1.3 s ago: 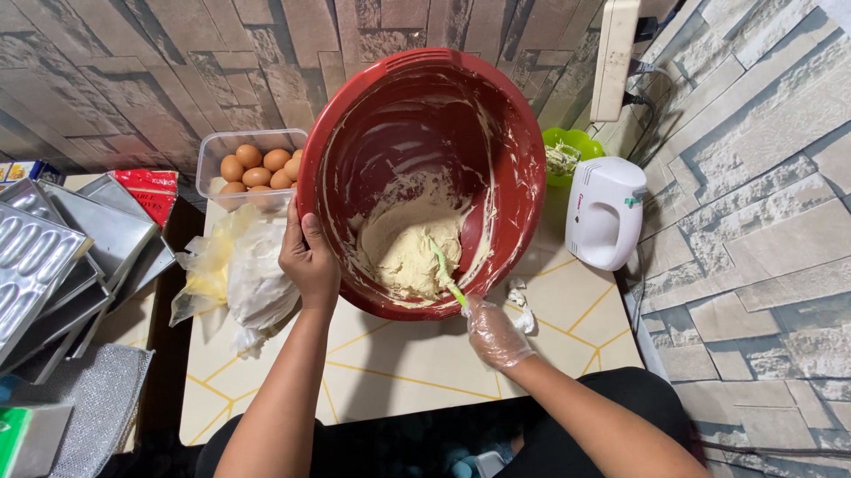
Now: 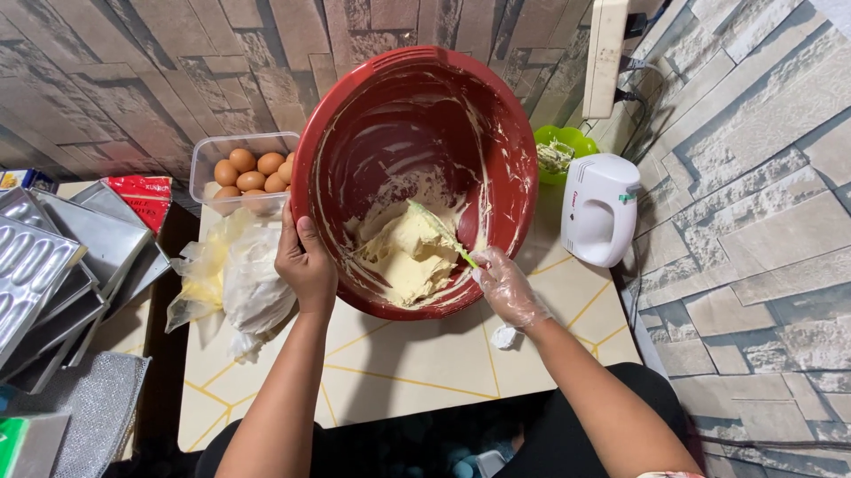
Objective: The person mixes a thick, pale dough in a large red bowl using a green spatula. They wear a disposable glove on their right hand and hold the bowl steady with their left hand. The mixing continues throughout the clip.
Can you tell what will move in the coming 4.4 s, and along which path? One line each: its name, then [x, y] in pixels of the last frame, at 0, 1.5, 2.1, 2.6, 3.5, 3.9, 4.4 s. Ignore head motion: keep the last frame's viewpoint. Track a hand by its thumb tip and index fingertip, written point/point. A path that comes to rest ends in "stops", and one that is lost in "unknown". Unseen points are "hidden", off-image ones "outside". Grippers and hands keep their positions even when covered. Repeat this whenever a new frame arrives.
green spatula: [460, 250] [457, 293] [418, 330] [462, 265] [459, 260] [478, 238] [487, 239]
right hand: [475, 271]/[470, 257] [488, 325]/[483, 320] [437, 364]/[442, 363] [480, 279]/[474, 288] [473, 276]/[473, 287] [495, 264]/[492, 262] [505, 259]/[502, 261]

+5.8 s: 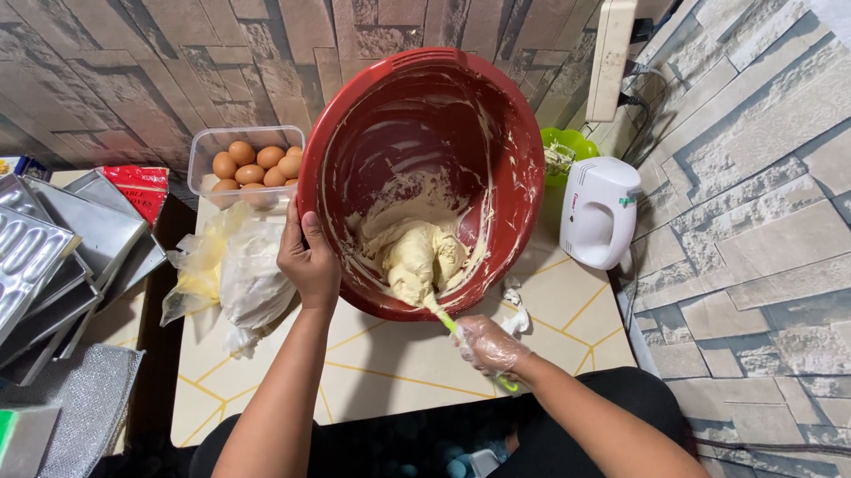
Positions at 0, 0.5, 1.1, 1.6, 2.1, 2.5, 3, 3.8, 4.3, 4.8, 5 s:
green spatula: [444, 317] [457, 260] [477, 209] [486, 256] [423, 287] [501, 222] [490, 235] [452, 218] [437, 265] [514, 235] [491, 265]
right hand: [461, 332]/[457, 346] [461, 279]/[456, 283] [508, 205]/[514, 209] [507, 280]/[514, 290] [433, 291]/[432, 308] [500, 241]/[494, 241] [519, 253]/[521, 254] [468, 238]/[470, 242] [457, 286]/[451, 281] [540, 255]/[542, 258] [513, 283]/[513, 289]

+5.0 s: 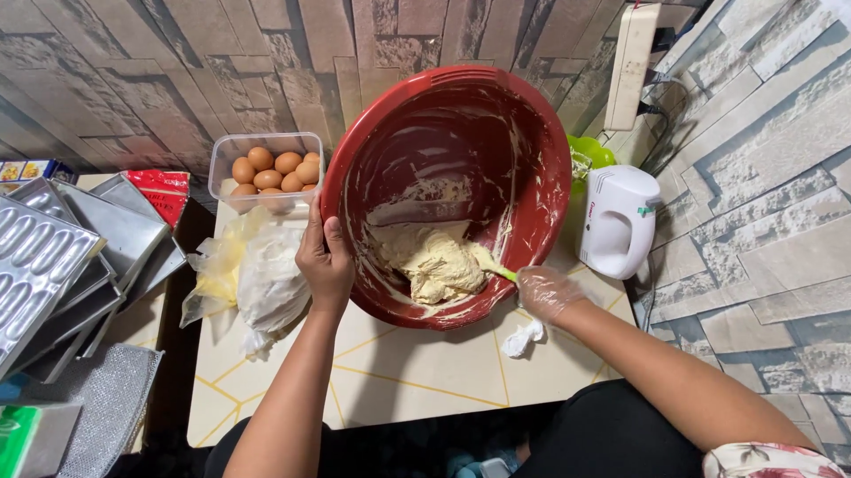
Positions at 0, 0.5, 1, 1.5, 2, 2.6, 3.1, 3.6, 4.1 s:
green spatula: [504, 272] [445, 288] [504, 240] [498, 249] [491, 238] [496, 251] [516, 205] [530, 165] [528, 217]
thick pale dough: [439, 264] [418, 254] [441, 232] [444, 235] [441, 234] [437, 234] [443, 238] stops
right hand: [527, 291]/[527, 297] [459, 291]/[455, 303] [517, 257]/[512, 265] [508, 276]/[510, 267] [506, 255]/[500, 265] [514, 298]/[510, 281] [539, 243]/[535, 241] [541, 199]/[549, 189] [550, 257]/[544, 237]

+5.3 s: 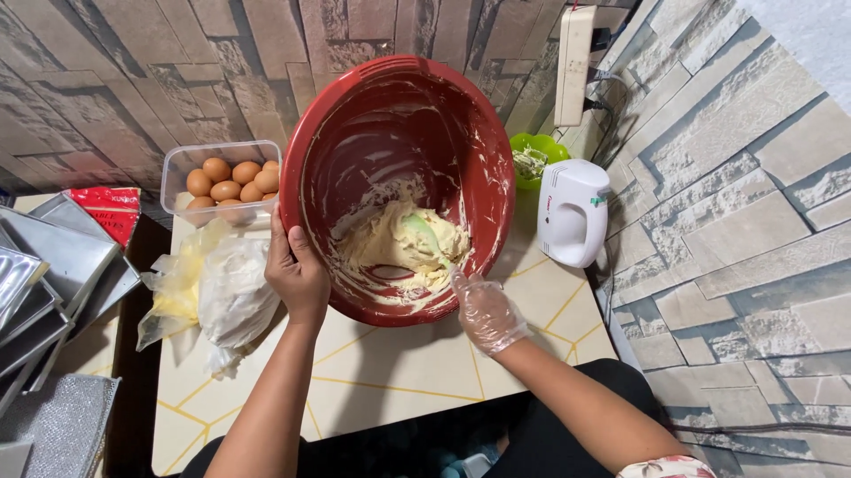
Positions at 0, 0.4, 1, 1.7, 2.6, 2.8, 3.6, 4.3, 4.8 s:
green spatula: [441, 258] [447, 271] [452, 310] [378, 313] [390, 299] [372, 282] [352, 227] [450, 209] [412, 281]
right hand: [463, 298]/[457, 283] [473, 295]/[458, 277] [483, 331]/[475, 329] [398, 328]/[388, 314] [411, 315]/[397, 302] [389, 298]/[376, 284] [361, 252]/[356, 240] [458, 234]/[453, 213] [434, 299]/[433, 311]

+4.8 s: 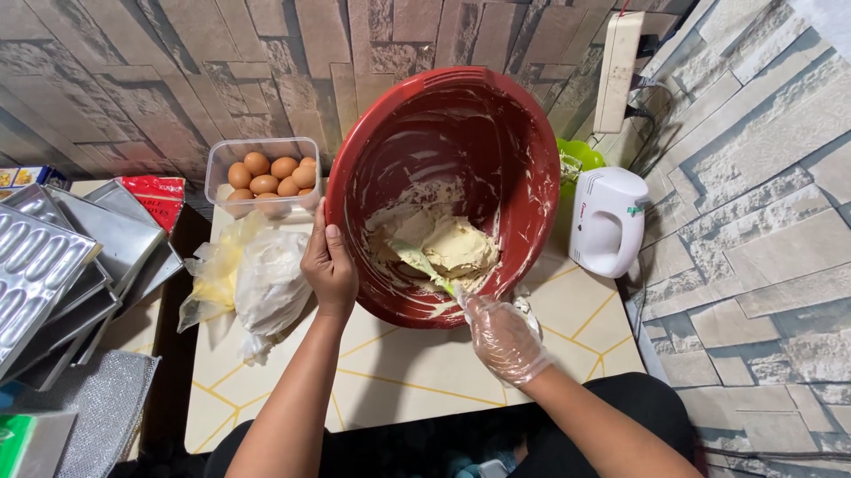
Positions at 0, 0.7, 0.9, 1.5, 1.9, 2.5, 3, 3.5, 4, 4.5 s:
green spatula: [441, 280] [432, 207] [437, 209] [436, 201] [428, 200] [421, 198] [434, 175] [415, 197] [441, 253] [423, 258]
thick pale dough: [443, 244] [421, 237] [420, 237] [419, 234] [419, 235] [426, 237] [440, 240] [432, 239] stops
right hand: [463, 300]/[461, 311] [449, 235]/[446, 218] [454, 239]/[448, 221] [452, 220]/[446, 205] [448, 221]/[438, 206] [462, 224]/[448, 216] [478, 191]/[465, 187] [472, 213]/[443, 204] [486, 262]/[466, 258] [470, 276]/[450, 267]

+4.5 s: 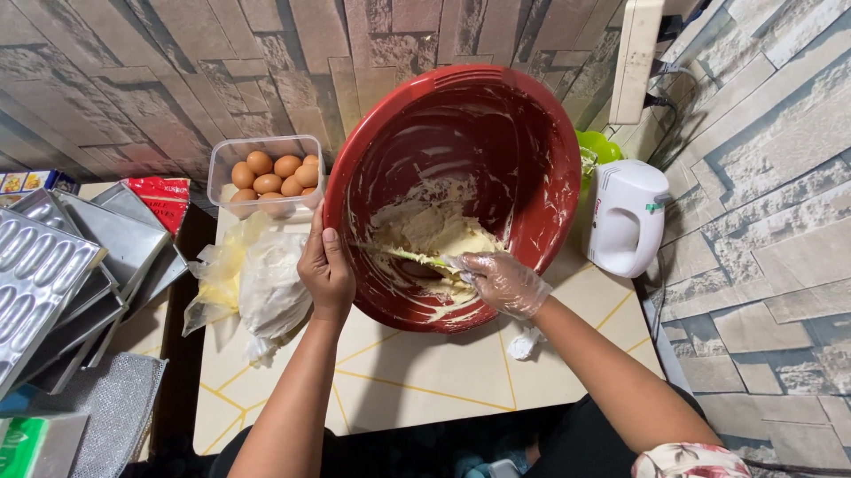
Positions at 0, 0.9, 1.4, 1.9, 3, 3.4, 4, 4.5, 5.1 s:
green spatula: [428, 260] [435, 221] [474, 302] [416, 295] [491, 212] [442, 231] [512, 225] [436, 248] [507, 286]
thick pale dough: [439, 239] [422, 241] [444, 243] [443, 245] [442, 240] [428, 242] [445, 240] [428, 244] [443, 252]
left hand: [324, 230]/[320, 201] [323, 230]/[319, 201] [328, 234]/[323, 205] [339, 241]/[330, 213] [340, 227]/[328, 198] [332, 227]/[321, 198] [340, 229]/[329, 200] [332, 229]/[320, 202] [332, 229]/[319, 203]
right hand: [477, 279]/[457, 269] [449, 241]/[443, 226] [477, 305]/[502, 316] [462, 342]/[430, 302] [522, 233]/[506, 220] [458, 250]/[474, 273] [540, 248]/[528, 236] [445, 262]/[464, 274] [547, 305]/[540, 305]

